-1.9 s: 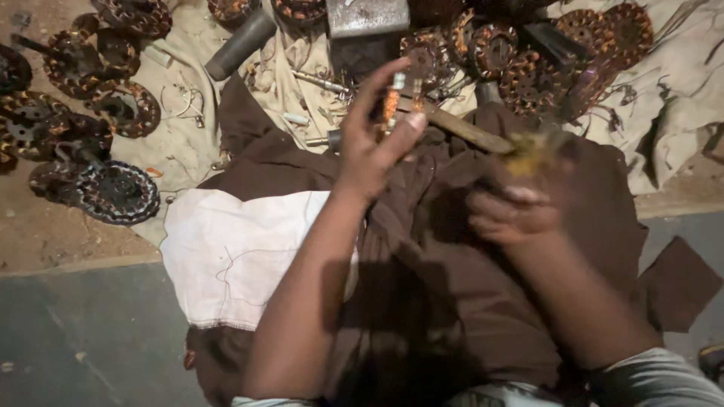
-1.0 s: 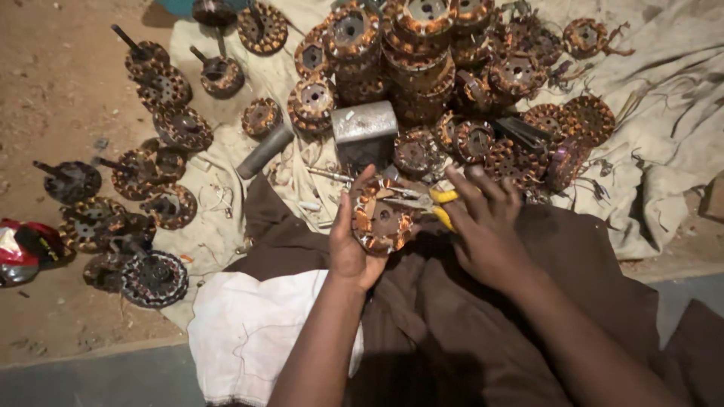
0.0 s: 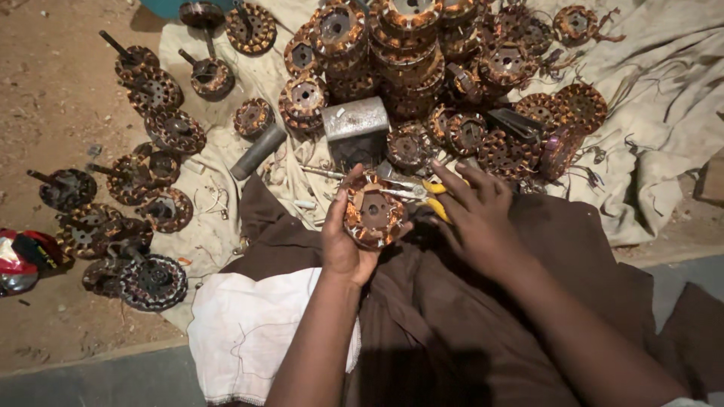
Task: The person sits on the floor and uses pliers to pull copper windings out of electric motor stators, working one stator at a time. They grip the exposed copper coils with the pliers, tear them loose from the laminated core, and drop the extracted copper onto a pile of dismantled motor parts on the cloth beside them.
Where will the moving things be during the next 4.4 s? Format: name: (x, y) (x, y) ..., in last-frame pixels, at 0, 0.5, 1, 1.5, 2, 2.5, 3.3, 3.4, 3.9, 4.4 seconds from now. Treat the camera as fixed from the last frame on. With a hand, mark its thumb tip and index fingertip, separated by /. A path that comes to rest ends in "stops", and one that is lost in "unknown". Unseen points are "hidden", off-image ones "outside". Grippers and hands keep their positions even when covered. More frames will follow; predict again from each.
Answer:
yellow-handled pliers: (421, 193) (414, 196) (416, 210) (430, 191) (419, 196) (424, 210) (432, 190) (431, 191) (427, 195) (427, 207)
left hand: (341, 191)/(360, 166) (340, 189)/(358, 167) (349, 188)/(364, 164) (352, 193)/(366, 164) (350, 191)/(366, 166) (352, 190)/(373, 163) (352, 193)/(375, 163) (352, 193)/(375, 163) (351, 188)/(374, 165) (358, 188)/(383, 180)
right hand: (437, 223)/(437, 198) (427, 228)/(429, 201) (420, 228)/(421, 218) (444, 219)/(443, 194) (441, 223)/(439, 198) (425, 231)/(430, 224) (450, 218)/(445, 190) (449, 219)/(444, 191) (450, 225)/(441, 195) (427, 230)/(437, 211)

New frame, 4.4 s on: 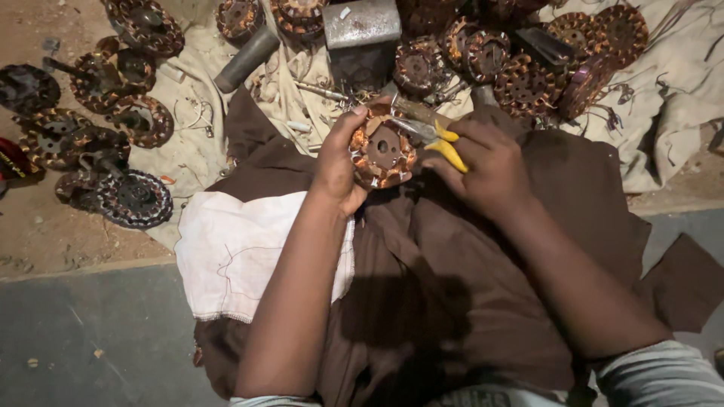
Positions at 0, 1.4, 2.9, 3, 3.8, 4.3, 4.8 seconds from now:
yellow-handled pliers: (433, 137) (468, 103) (435, 120) (432, 118) (426, 139) (544, 111) (421, 138)
left hand: (360, 110)/(389, 103) (350, 106)/(380, 86) (318, 105)/(374, 85) (318, 103)/(380, 84) (349, 109)/(394, 93) (351, 118)/(389, 87) (356, 115)/(388, 89)
right hand: (430, 163)/(444, 143) (461, 135)/(460, 127) (439, 152)/(446, 126) (443, 150)/(447, 121) (428, 164)/(438, 149) (514, 145)/(499, 146) (433, 166)/(435, 135)

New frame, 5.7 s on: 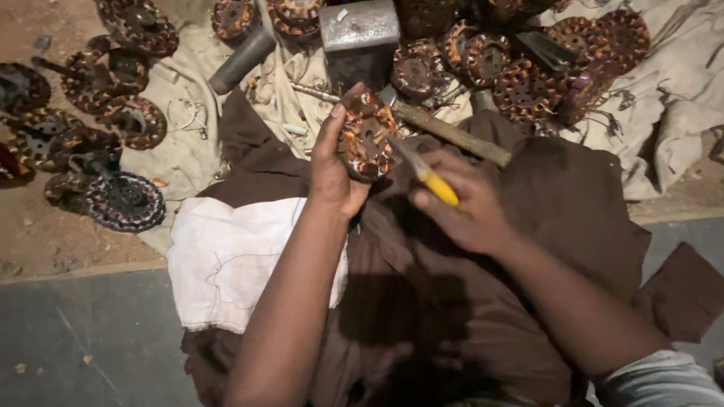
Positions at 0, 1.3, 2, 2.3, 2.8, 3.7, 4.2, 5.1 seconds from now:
yellow-handled pliers: (424, 172) (422, 129) (414, 135) (416, 145) (434, 134) (429, 143) (427, 160) (439, 138)
left hand: (340, 105)/(363, 84) (300, 118)/(370, 87) (371, 131)/(346, 80) (373, 136)/(344, 78) (336, 115)/(376, 84) (323, 118)/(352, 81) (322, 124)/(349, 83) (335, 122)/(351, 82)
right hand: (417, 206)/(416, 192) (429, 166)/(435, 133) (419, 172)/(426, 144) (415, 180)/(423, 167) (442, 165)/(431, 168) (449, 168)/(430, 175) (466, 168)/(445, 194) (437, 174)/(437, 156)

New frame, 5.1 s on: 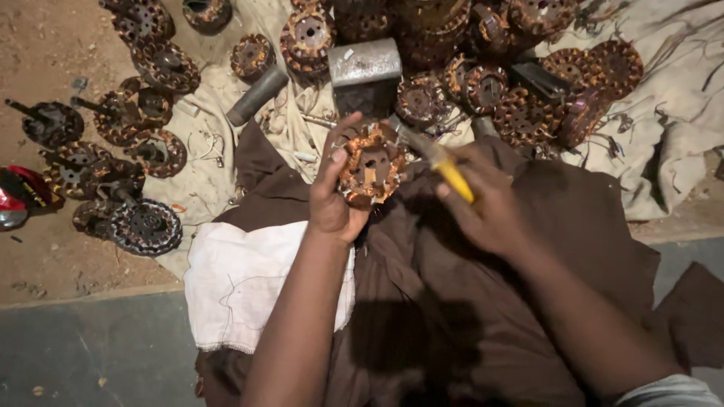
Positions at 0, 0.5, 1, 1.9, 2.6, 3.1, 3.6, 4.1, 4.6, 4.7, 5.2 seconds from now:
copper-wound motor stator: (369, 165) (358, 161) (363, 163) (345, 156) (360, 159) (362, 158) (369, 158) stops
yellow-handled pliers: (441, 163) (435, 156) (433, 175) (461, 166) (424, 155) (421, 150) (422, 159) (434, 163) (423, 152) stops
left hand: (342, 151)/(357, 113) (311, 140)/(346, 111) (333, 141)/(351, 110) (304, 160)/(319, 110) (354, 160)/(342, 112) (365, 152)/(344, 112) (373, 150)/(354, 118) (336, 157)/(352, 110) (351, 155)/(348, 114) stops
right hand: (440, 197)/(440, 180) (449, 190)/(446, 159) (435, 192)/(438, 188) (442, 193)/(434, 187) (432, 192)/(433, 168) (432, 188)/(437, 155) (422, 184)/(428, 166) (432, 183)/(428, 179) (427, 187)/(436, 159) stops

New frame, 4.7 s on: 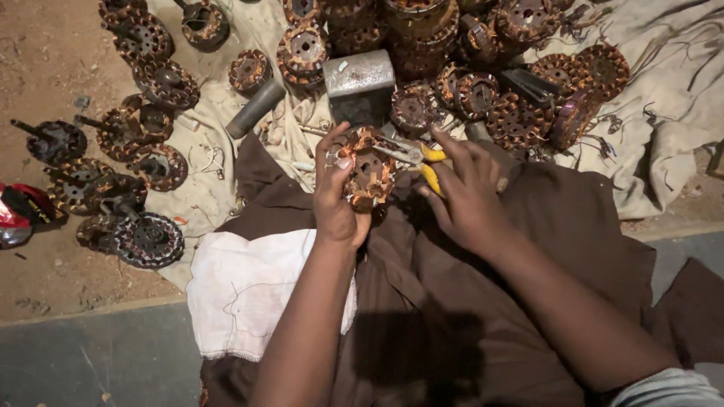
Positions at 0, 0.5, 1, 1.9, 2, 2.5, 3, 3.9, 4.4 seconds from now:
yellow-handled pliers: (419, 158) (414, 157) (421, 169) (430, 162) (430, 161) (428, 160) (433, 168) stops
left hand: (349, 161)/(343, 124) (347, 160)/(343, 126) (359, 164)/(357, 126) (378, 177)/(365, 131) (378, 177)/(365, 130) (374, 177)/(367, 131) (379, 176)/(370, 132) (351, 169)/(359, 124) (368, 174)/(371, 134)
right hand: (424, 193)/(432, 166) (421, 190)/(428, 164) (425, 189)/(431, 181) (443, 195)/(441, 166) (444, 194)/(442, 165) (440, 195)/(438, 168) (435, 195)/(442, 177) (439, 199)/(430, 189) (438, 198)/(450, 173)

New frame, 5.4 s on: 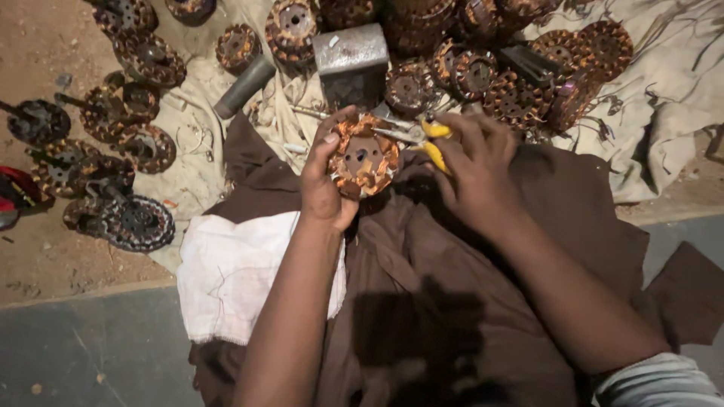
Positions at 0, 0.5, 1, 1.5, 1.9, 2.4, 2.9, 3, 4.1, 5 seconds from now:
copper-wound motor stator: (363, 156) (371, 159) (366, 157) (371, 161) (361, 152) (340, 140) (337, 142) (336, 140) (389, 163) (391, 163)
yellow-handled pliers: (420, 136) (423, 149) (422, 139) (425, 152) (448, 134) (408, 158) (406, 166) (406, 170) (404, 163) (450, 125)
left hand: (333, 137)/(351, 109) (345, 139)/(362, 111) (337, 136)/(357, 111) (346, 140)/(361, 114) (334, 142)/(347, 106) (309, 130)/(334, 105) (302, 127)/(325, 108) (298, 131)/(327, 108) (345, 129)/(386, 116) (339, 131)/(392, 121)
right hand: (434, 168)/(435, 140) (422, 172)/(430, 154) (431, 169)/(439, 142) (425, 172)/(434, 170) (445, 163)/(447, 147) (433, 190)/(427, 159) (412, 194)/(416, 179) (414, 192)/(410, 189) (408, 182)/(411, 166) (437, 147)/(440, 134)

